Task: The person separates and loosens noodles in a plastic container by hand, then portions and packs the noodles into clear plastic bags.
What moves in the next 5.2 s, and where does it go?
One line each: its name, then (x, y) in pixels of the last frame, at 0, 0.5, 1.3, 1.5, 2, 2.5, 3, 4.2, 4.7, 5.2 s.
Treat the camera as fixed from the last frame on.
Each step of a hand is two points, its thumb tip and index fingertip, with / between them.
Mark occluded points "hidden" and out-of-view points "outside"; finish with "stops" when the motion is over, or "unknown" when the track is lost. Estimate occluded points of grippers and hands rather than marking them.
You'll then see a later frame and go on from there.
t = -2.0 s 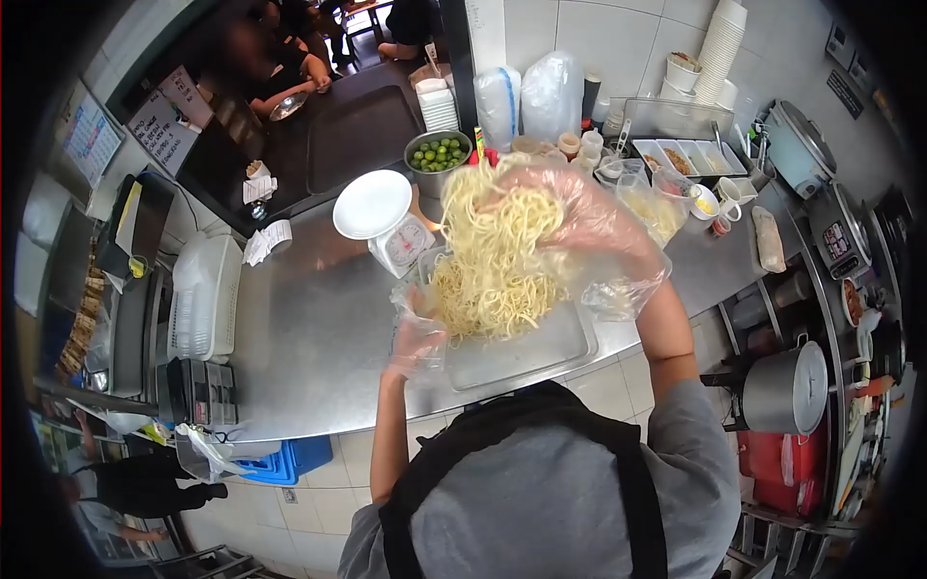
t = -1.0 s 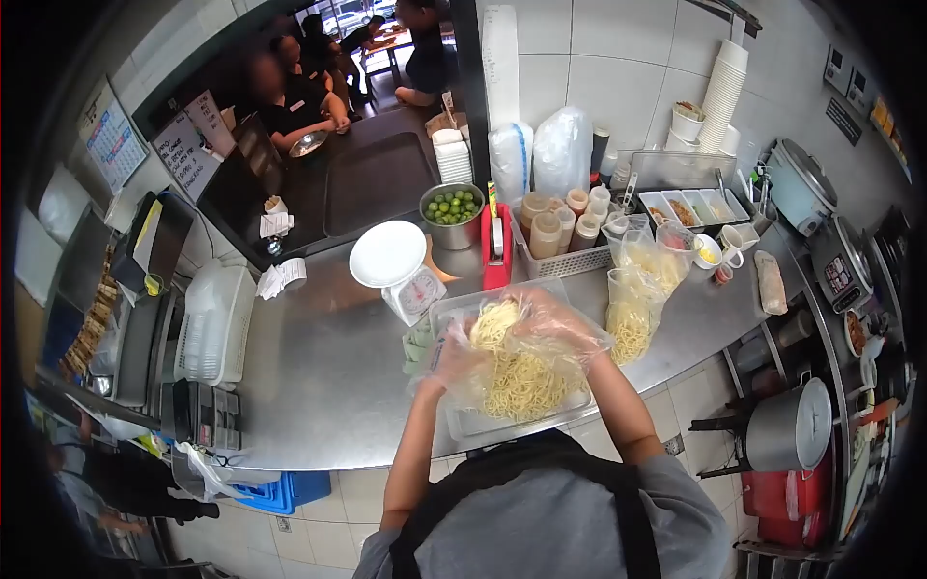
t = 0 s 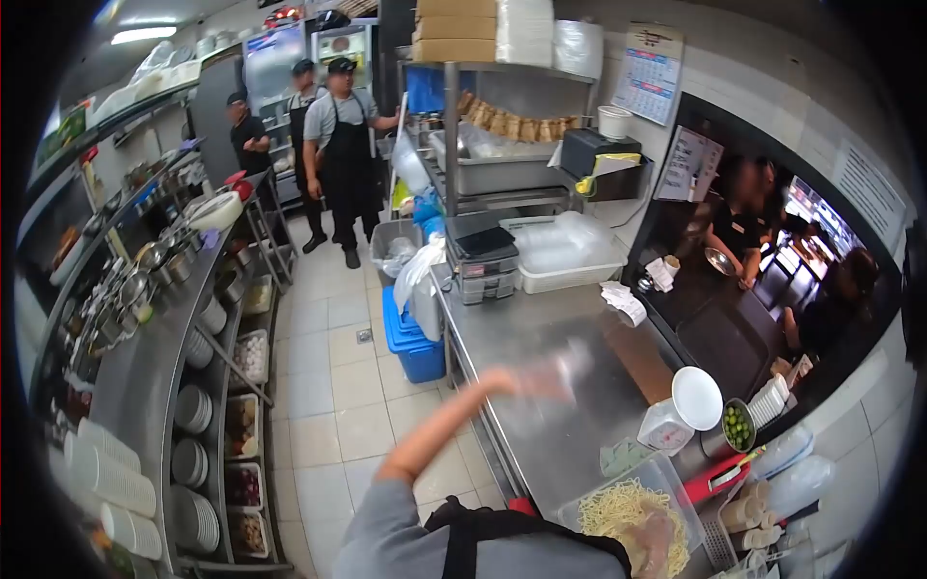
pile of loose yellow noodles: (626, 521) (621, 513) (671, 538) (666, 541) (660, 540) (648, 536) (664, 525) (656, 524) (659, 528) (672, 527)
left hand: (561, 403)/(576, 372) (426, 108)/(420, 106) (686, 408)/(694, 389) (699, 446)/(705, 415) (640, 513)/(672, 480) (628, 512)/(649, 501) (670, 505)/(681, 495) (645, 502)/(646, 499) (653, 479)/(663, 472) (652, 505)/(660, 497)
right hand: (625, 532)/(646, 511) (619, 532)/(654, 502) (619, 486)/(645, 462) (642, 514)/(659, 501) (696, 512)/(709, 497) (636, 532)/(653, 518) (661, 539)/(682, 519) (637, 543)/(651, 526) (645, 521)/(649, 518) (655, 511)/(660, 507)

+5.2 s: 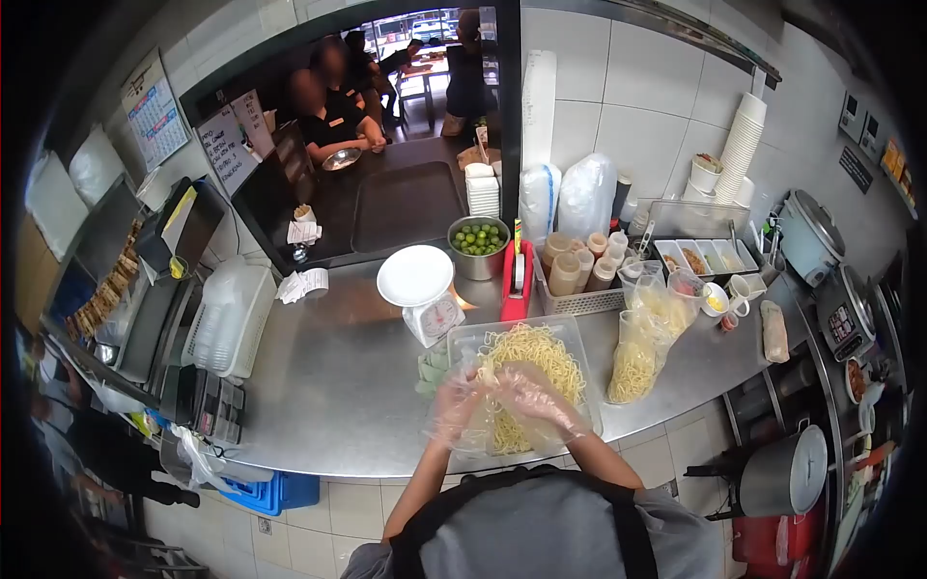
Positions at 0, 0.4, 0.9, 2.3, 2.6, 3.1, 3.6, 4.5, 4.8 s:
pile of loose yellow noodles: (521, 379) (512, 394) (514, 392) (517, 381) (509, 383) (515, 385) (515, 383) (513, 409) (504, 389)
left hand: (487, 385)/(484, 371) (455, 388)/(450, 383) (463, 388)/(457, 376) (488, 409)/(478, 370) (495, 399)/(481, 366) (491, 392)/(484, 364) (499, 396)/(491, 368) (499, 377)/(489, 356) (509, 398)/(494, 370)
right hand: (493, 388)/(494, 377) (537, 338)/(536, 338) (532, 378)/(534, 359) (536, 343)/(524, 314) (510, 395)/(496, 381) (533, 335)/(528, 307) (517, 390)/(511, 372) (529, 379)/(528, 357) (520, 390)/(516, 368)

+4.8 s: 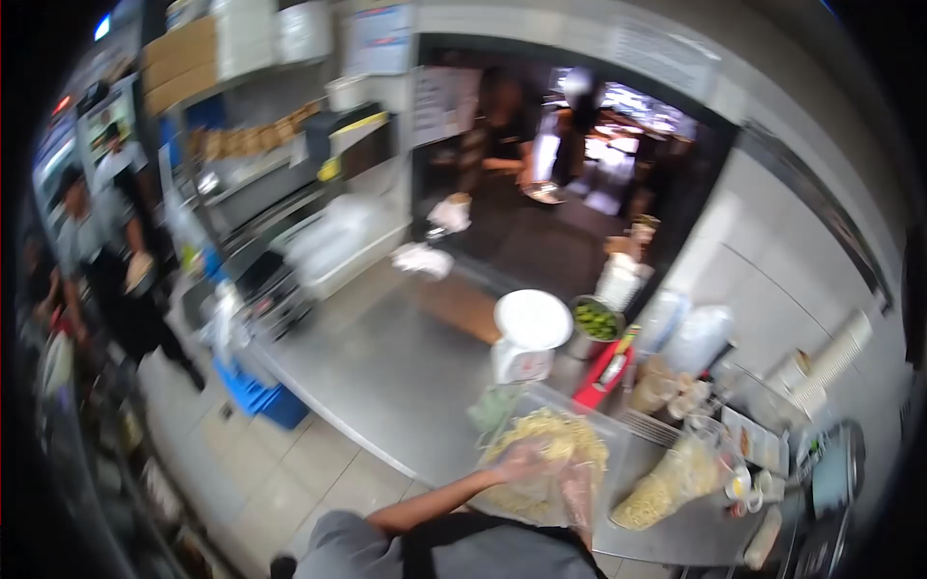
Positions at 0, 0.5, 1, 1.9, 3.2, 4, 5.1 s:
left hand: (547, 466)/(551, 436) (539, 456)/(544, 442) (543, 456)/(542, 454) (440, 413)/(436, 365) (583, 407)/(583, 360) (552, 415)/(559, 390) (530, 439)/(526, 403)
right hand: (562, 465)/(570, 446) (602, 468)/(612, 459) (580, 467)/(589, 453) (594, 470)/(626, 434) (640, 435)/(695, 414) (658, 455)/(702, 442) (567, 450)/(580, 426)

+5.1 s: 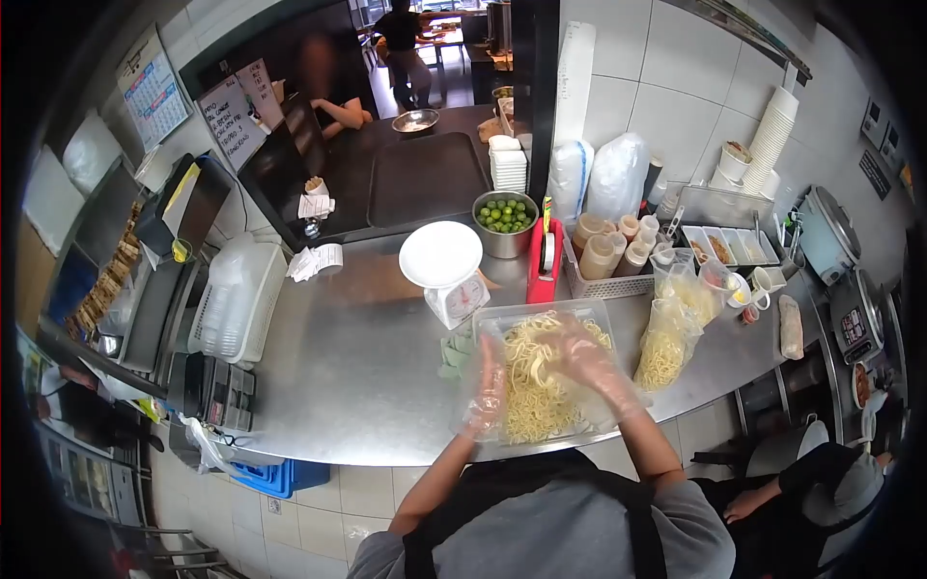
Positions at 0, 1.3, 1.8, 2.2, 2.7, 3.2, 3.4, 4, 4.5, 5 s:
pile of loose yellow noodles: (542, 376) (553, 391) (534, 381) (542, 365) (547, 371) (549, 373) (549, 383) (536, 385) (555, 352) (549, 373)
left hand: (507, 374)/(482, 341) (508, 367)/(501, 338) (496, 356)/(483, 330) (525, 386)/(505, 338) (534, 387)/(520, 352) (543, 394)/(532, 353) (535, 400)/(532, 360) (503, 383)/(484, 346) (501, 376)/(477, 341) (516, 388)/(498, 353)
right hand: (548, 366)/(546, 336) (652, 437)/(673, 431) (550, 368)/(553, 349) (544, 390)/(543, 341) (556, 375)/(557, 327) (555, 382)/(562, 345) (572, 376)/(571, 333) (559, 365)/(550, 339) (614, 305)/(604, 267) (538, 367)/(525, 350)

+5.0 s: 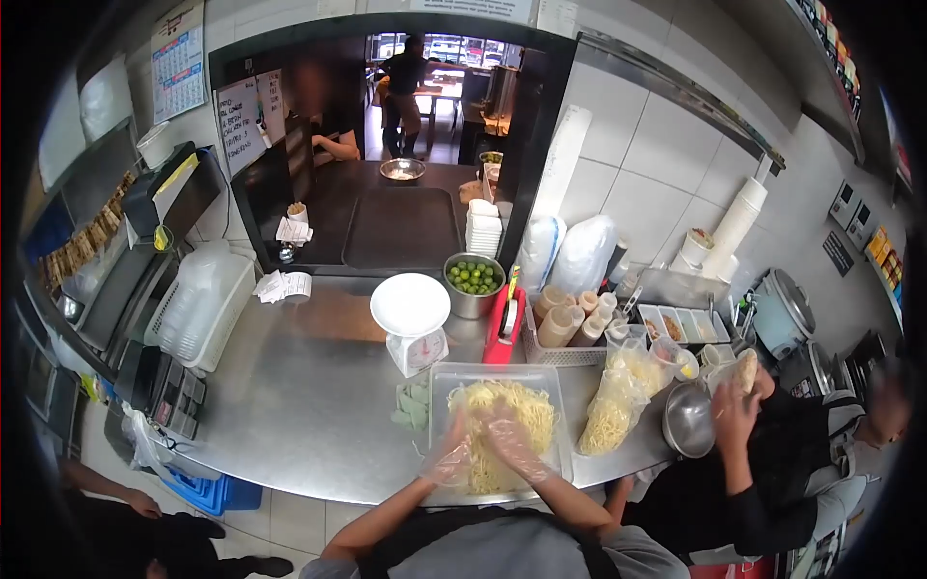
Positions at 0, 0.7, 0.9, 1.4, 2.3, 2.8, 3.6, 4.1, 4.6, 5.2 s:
pile of loose yellow noodles: (500, 428) (564, 401) (519, 429) (488, 429) (500, 424) (485, 426) (493, 429) (490, 424) (491, 422) (491, 430)
left hand: (468, 439)/(454, 405) (457, 424)/(432, 392) (455, 418)/(430, 389) (476, 420)/(471, 395) (471, 430)/(463, 396) (477, 428)/(466, 396) (484, 423)/(472, 394) (481, 443)/(476, 416) (493, 452)/(482, 419) (474, 432)/(445, 398)
right hand: (490, 422)/(480, 405) (593, 324)/(587, 297) (519, 385)/(501, 362) (514, 424)/(516, 404) (488, 420)/(485, 409) (514, 430)/(519, 385) (487, 427)/(486, 394) (490, 449)/(497, 399) (506, 425)/(500, 404) (512, 429)/(499, 397)

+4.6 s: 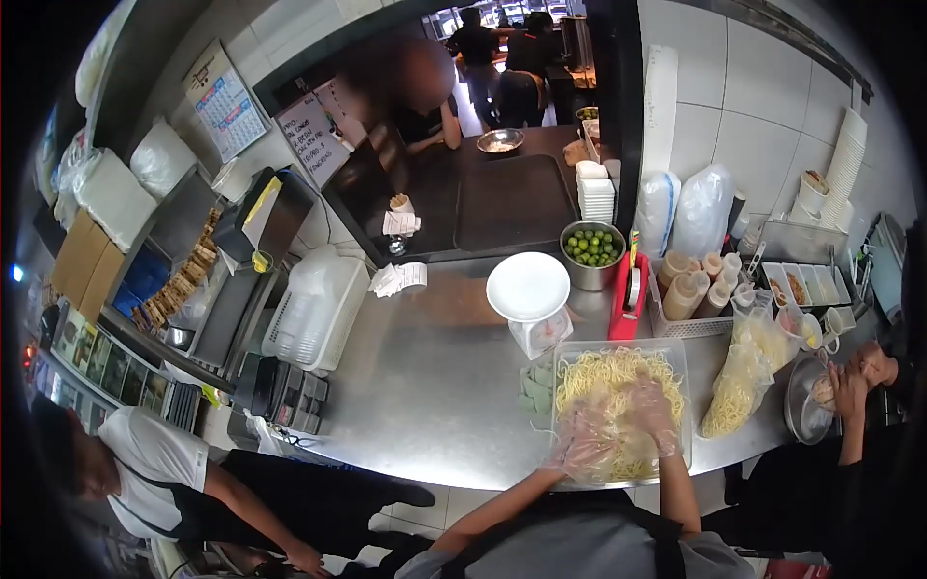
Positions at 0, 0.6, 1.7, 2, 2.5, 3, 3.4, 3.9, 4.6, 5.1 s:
pile of loose yellow noodles: (614, 405) (612, 417) (627, 401) (625, 413) (598, 417) (594, 425) (545, 536) (550, 531) (611, 456) (611, 420)
left hand: (614, 439)/(605, 403) (595, 419)/(567, 384) unknown
right hand: (630, 407)/(624, 385) (633, 417)/(621, 383) (601, 412)/(595, 382) (600, 415)/(583, 379) (602, 411)/(573, 378) (579, 423)/(551, 389) (511, 578)/(469, 563) (490, 572)/(447, 553) (604, 430)/(572, 391) (613, 424)/(604, 392)

